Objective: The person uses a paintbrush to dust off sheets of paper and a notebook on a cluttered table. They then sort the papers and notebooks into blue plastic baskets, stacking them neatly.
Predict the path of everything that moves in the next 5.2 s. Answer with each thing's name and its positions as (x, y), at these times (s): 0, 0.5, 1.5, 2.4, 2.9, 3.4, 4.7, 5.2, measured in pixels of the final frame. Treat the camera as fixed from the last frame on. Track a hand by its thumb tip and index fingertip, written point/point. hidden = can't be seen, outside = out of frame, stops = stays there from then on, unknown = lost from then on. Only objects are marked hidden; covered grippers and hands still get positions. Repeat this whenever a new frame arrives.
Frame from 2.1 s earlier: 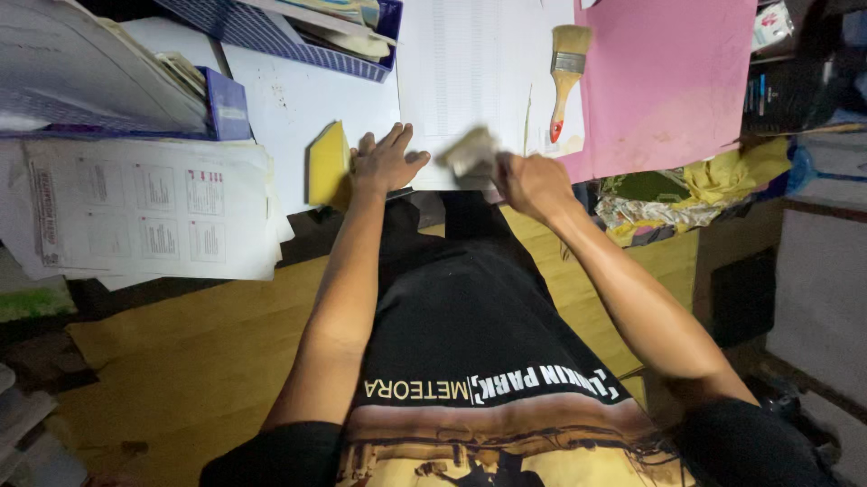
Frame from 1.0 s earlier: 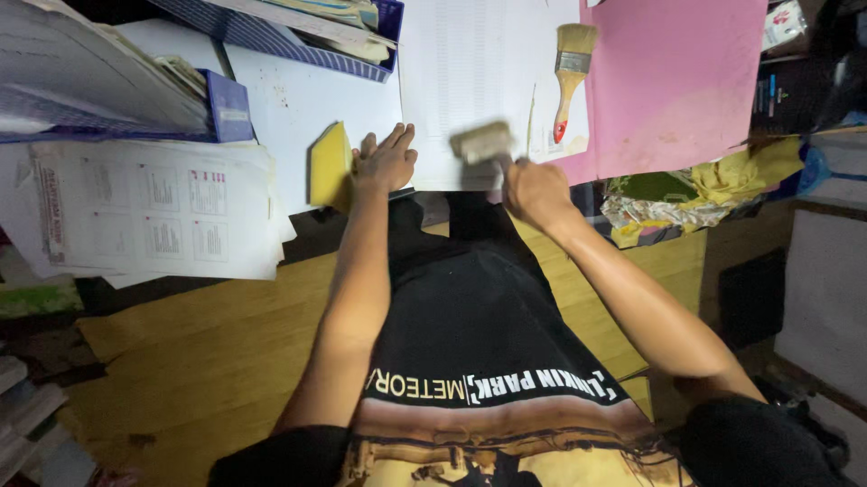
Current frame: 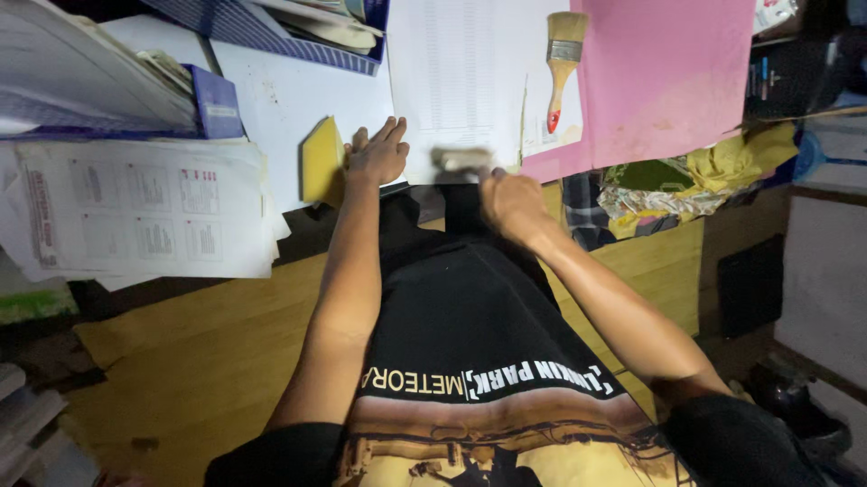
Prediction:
wide paintbrush with white handle: (467, 162) (519, 146) (525, 52) (487, 2) (506, 0) (571, 53) (563, 33) (563, 33)
white sheet with faint printed table: (455, 78) (455, 78) (455, 78) (455, 78) (455, 78) (455, 78) (483, 42) (508, 66)
left hand: (404, 144)/(401, 120) (401, 146)/(402, 119) (406, 160)/(399, 117) (403, 159)/(398, 117) (406, 161)/(398, 120) (406, 162)/(402, 120) (477, 186)/(456, 126) (434, 129)/(443, 103)
right hand: (497, 193)/(491, 177) (548, 162)/(543, 161) (567, 70)/(555, 72) (507, 31)/(492, 39) (550, 26)/(539, 33) (571, 107)/(570, 104) (530, 119)/(536, 117) (547, 132)/(541, 129)

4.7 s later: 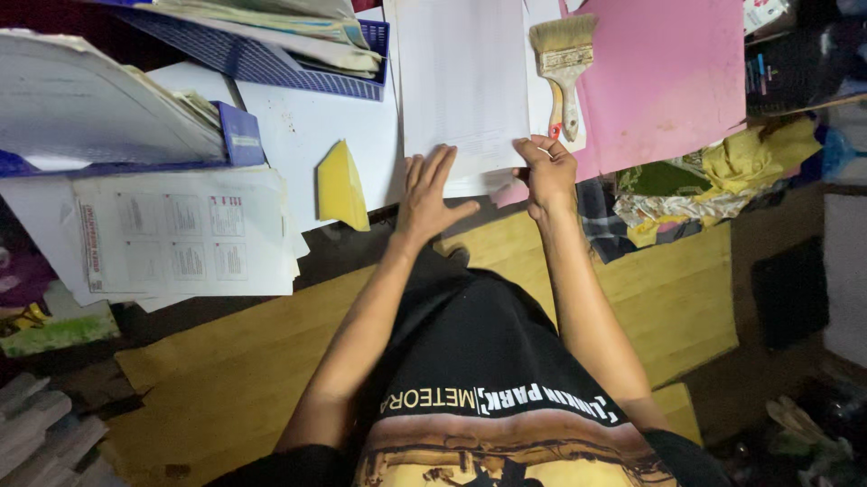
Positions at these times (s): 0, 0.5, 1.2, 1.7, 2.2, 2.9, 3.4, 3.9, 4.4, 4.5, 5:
wide paintbrush with white handle: (565, 66) (565, 66) (565, 66) (565, 66) (565, 66) (565, 66) (505, 16) (493, 34) (439, 29) (397, 36) (431, 17)
white sheet with faint printed table: (465, 76) (477, 99) (305, 195) (137, 210) (142, 221) (54, 189) stops
left hand: (474, 207)/(450, 152) (424, 158)/(431, 134) (246, 219)/(248, 215) (136, 230)/(81, 218) (243, 237)/(212, 202) (331, 197)/(310, 169) (383, 198)/(372, 177) (362, 187)/(353, 171) (381, 158)/(370, 114) (377, 163)/(367, 119) (376, 144)/(338, 108)
right hand: (521, 142)/(528, 139) (539, 153)/(535, 149) (424, 178)/(425, 175) (311, 192)/(327, 200) (299, 208)/(314, 188) (454, 183)/(469, 164) (495, 96)/(522, 73) (510, 80)/(527, 78) (465, 79)/(479, 66) (450, 83)/(457, 66) (468, 62)/(478, 52)

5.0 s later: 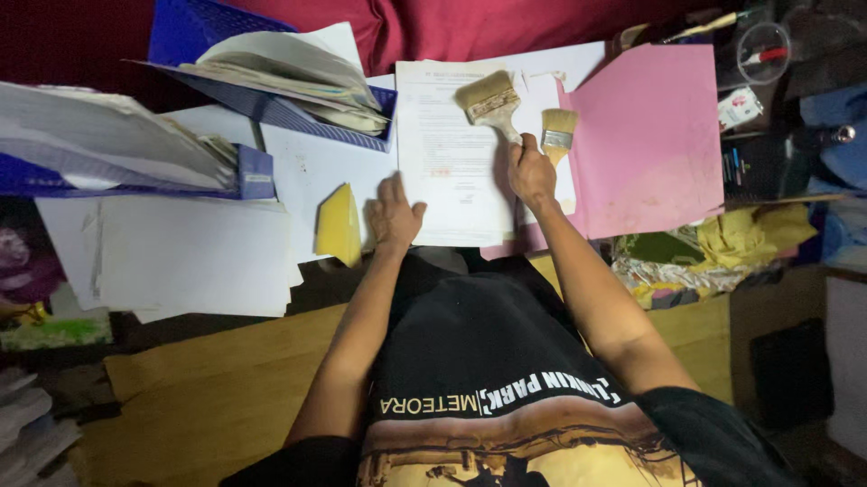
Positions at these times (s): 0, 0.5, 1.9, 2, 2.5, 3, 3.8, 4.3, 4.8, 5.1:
wide paintbrush with white handle: (494, 110) (506, 129) (437, 97) (471, 84) (447, 94) (510, 90) (445, 104) (486, 149) (432, 153) (433, 148)
left hand: (424, 205)/(394, 172) (436, 211)/(404, 179) (427, 215)/(424, 174) (427, 215)/(425, 174) (428, 213)/(425, 172) (429, 213)/(426, 172) (430, 212)/(427, 172) (424, 218)/(425, 176) (423, 220)/(418, 178) (421, 219)/(417, 179)
right hand: (515, 144)/(523, 136) (536, 167)/(538, 159) (472, 129)/(477, 120) (482, 119)/(490, 119) (469, 132)/(475, 128) (512, 133)/(524, 127) (470, 144)/(477, 141) (502, 195)/(515, 185) (471, 197)/(480, 188) (469, 190)/(478, 183)

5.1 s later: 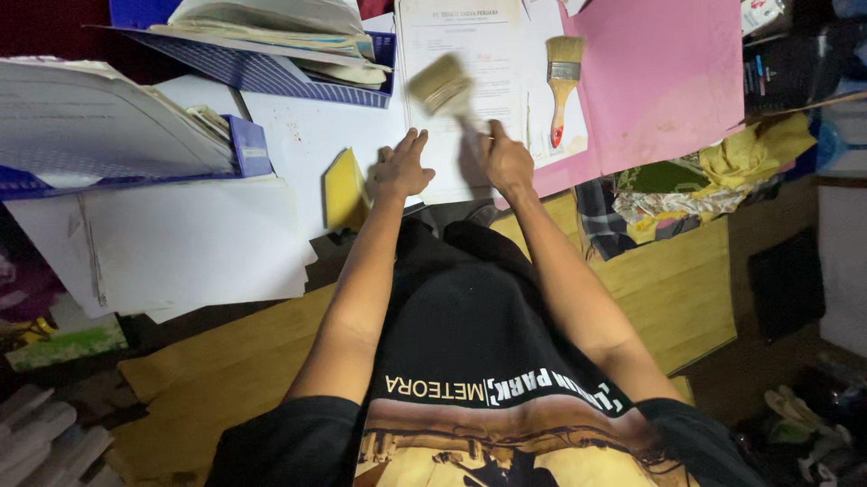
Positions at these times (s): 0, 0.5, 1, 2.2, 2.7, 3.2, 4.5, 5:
wide paintbrush with white handle: (448, 96) (480, 129) (455, 115) (487, 173) (505, 179) (498, 169) (545, 126) (480, 53)
left hand: (432, 175)/(423, 131) (428, 175)/(419, 133) (428, 175)/(411, 130) (427, 160)/(401, 116) (425, 149)/(410, 119) (420, 139)/(409, 112) (430, 161)/(412, 114) (438, 155)/(419, 111)
right hand: (481, 138)/(490, 129) (514, 170)/(524, 155) (483, 157)/(492, 148) (532, 200)/(535, 181) (550, 203)/(550, 182) (531, 210)/(534, 192) (562, 170)/(567, 159) (522, 77)/(521, 71)

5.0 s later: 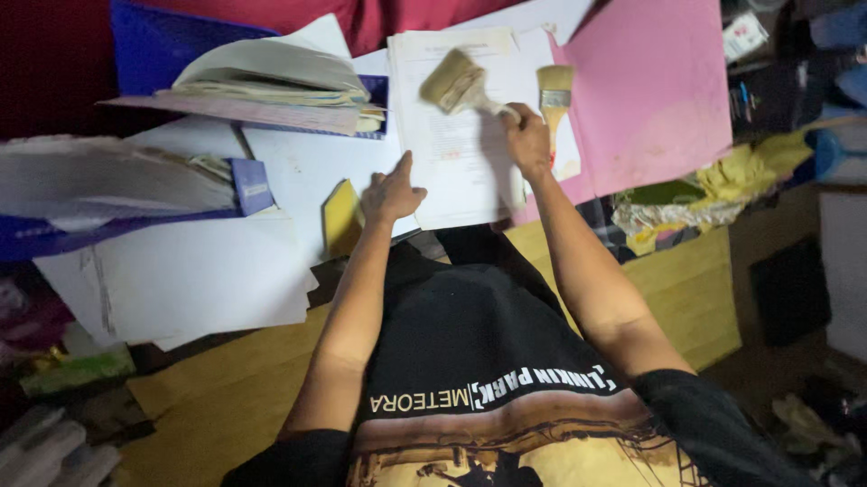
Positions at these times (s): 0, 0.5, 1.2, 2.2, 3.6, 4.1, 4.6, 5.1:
wide paintbrush with white handle: (465, 91) (484, 71) (480, 153) (513, 216) (608, 94) stops
printed letter with letterhead and red marks: (454, 127) (454, 127) (454, 127) (454, 127) (454, 127) (493, 113) (495, 114) (553, 123)
left hand: (424, 192)/(405, 149) (426, 192)/(408, 152) (425, 203)/(405, 159) (410, 208)/(391, 165) (446, 188)/(423, 147) (454, 187)/(436, 143) (450, 166)/(444, 153) (490, 110)/(476, 83)
right hand: (506, 115)/(506, 108) (513, 97)/(520, 92) (500, 191)/(510, 182) (555, 239)/(559, 238) (519, 194)/(539, 190) (545, 187)/(555, 184) (566, 175)/(567, 172) (612, 206)/(616, 204)

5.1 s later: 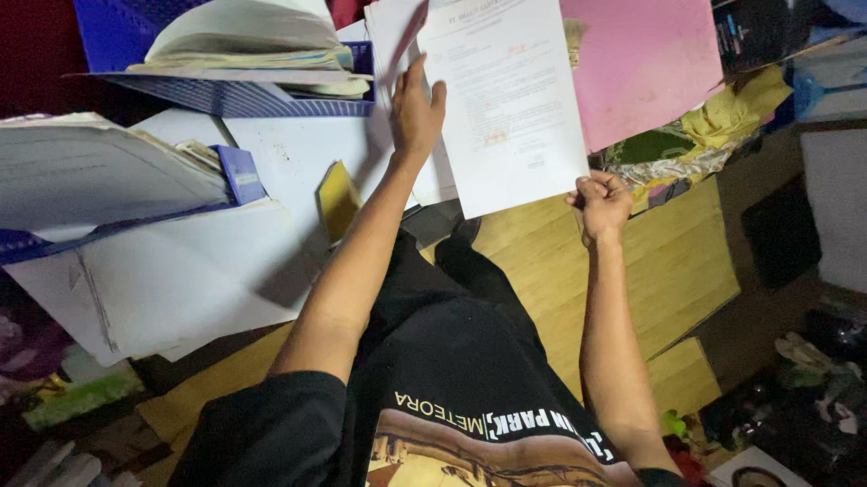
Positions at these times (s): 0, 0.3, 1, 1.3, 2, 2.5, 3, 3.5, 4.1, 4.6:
wide paintbrush with white handle: (574, 54) (574, 54) (574, 54) (574, 54) (574, 54) (574, 54) (574, 54) (517, 88) (509, 104) (404, 129)
printed letter with letterhead and red marks: (504, 101) (510, 94) (514, 194) (424, 251) (121, 344) (107, 317) (74, 413) stops
left hand: (439, 85)/(419, 56) (432, 25)/(422, 9) (440, 134)/(446, 126) (351, 221)/(350, 212) (123, 318)/(125, 312) (141, 281)/(144, 276) (287, 256)/(263, 247) (376, 234)/(361, 208) (351, 222)/(333, 181) (363, 211)/(354, 168)
right hand: (581, 179)/(584, 176) (572, 183)/(576, 180) (500, 158)/(537, 111) (487, 147)/(474, 136) (214, 216)/(217, 221) (284, 288)/(263, 247) (403, 224)/(418, 193) (507, 149)/(530, 140) (517, 153)/(527, 142) (459, 155)/(470, 141)

